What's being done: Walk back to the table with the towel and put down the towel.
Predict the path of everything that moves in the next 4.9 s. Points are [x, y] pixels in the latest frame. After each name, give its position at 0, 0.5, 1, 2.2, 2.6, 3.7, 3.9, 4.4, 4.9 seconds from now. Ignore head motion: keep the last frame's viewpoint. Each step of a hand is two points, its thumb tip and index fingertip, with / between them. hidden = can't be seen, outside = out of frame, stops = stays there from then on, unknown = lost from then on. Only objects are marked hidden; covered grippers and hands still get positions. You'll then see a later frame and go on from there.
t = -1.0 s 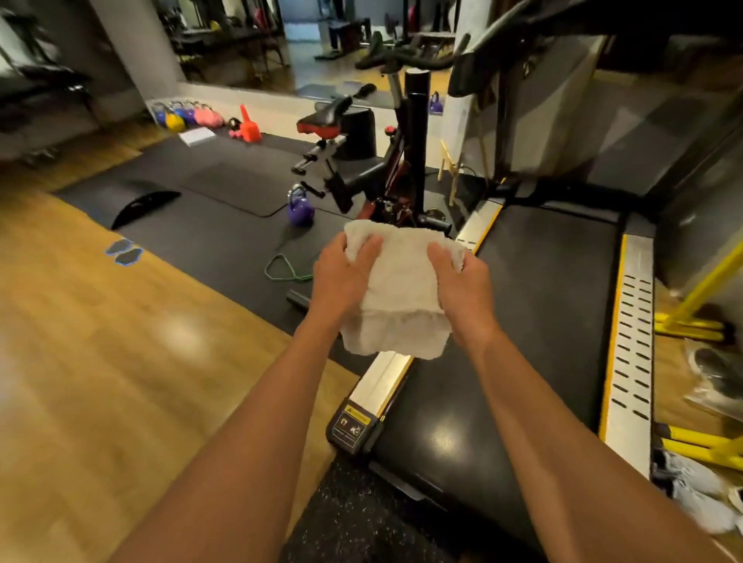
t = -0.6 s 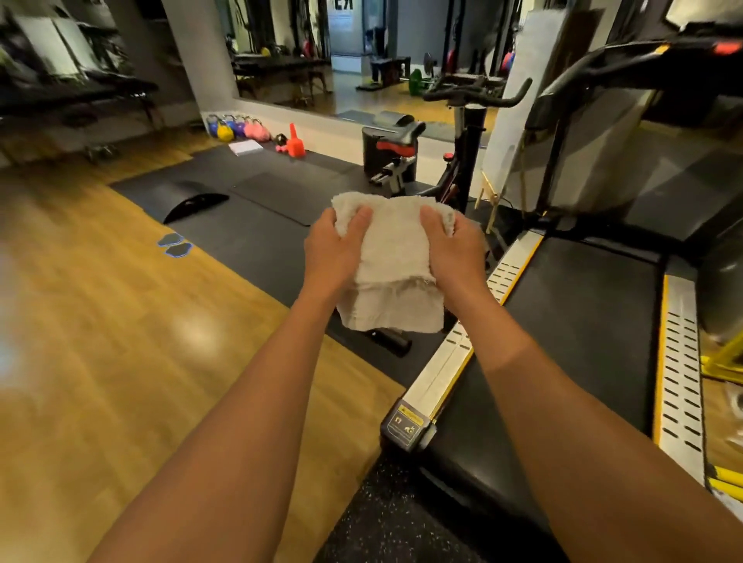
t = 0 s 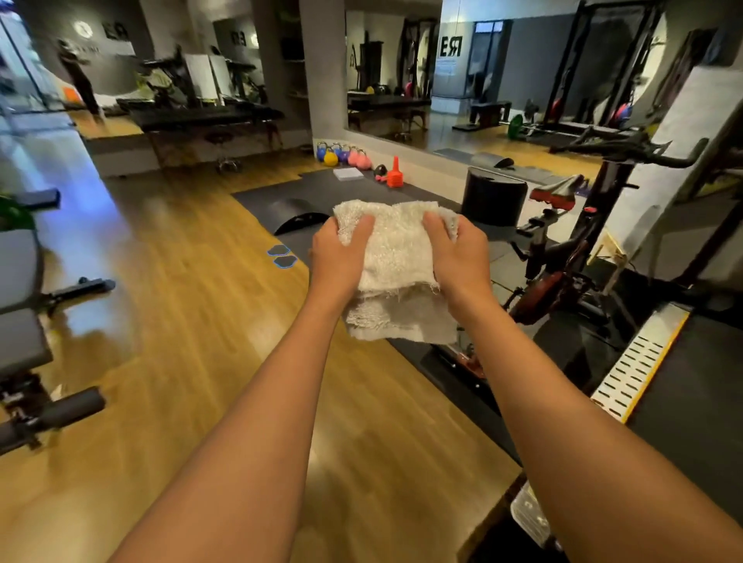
folded white towel: [397, 270] [280, 204] [299, 164] [405, 122] [430, 112] [473, 121] [476, 129] [485, 151] [487, 169]
left hand: [369, 215]/[366, 220] [261, 160]/[254, 171] [291, 134]/[291, 139] [401, 118]/[402, 117] [427, 109]/[428, 105] [470, 118]/[471, 119] [474, 127]/[475, 128] [481, 149]/[483, 150] [479, 168]/[483, 169]
right hand: [429, 211]/[425, 233] [300, 169]/[303, 187] [315, 137]/[316, 150] [417, 109]/[415, 111] [439, 104]/[439, 103] [478, 118]/[478, 115] [481, 125]/[483, 123] [490, 150]/[491, 149] [493, 170]/[492, 171]

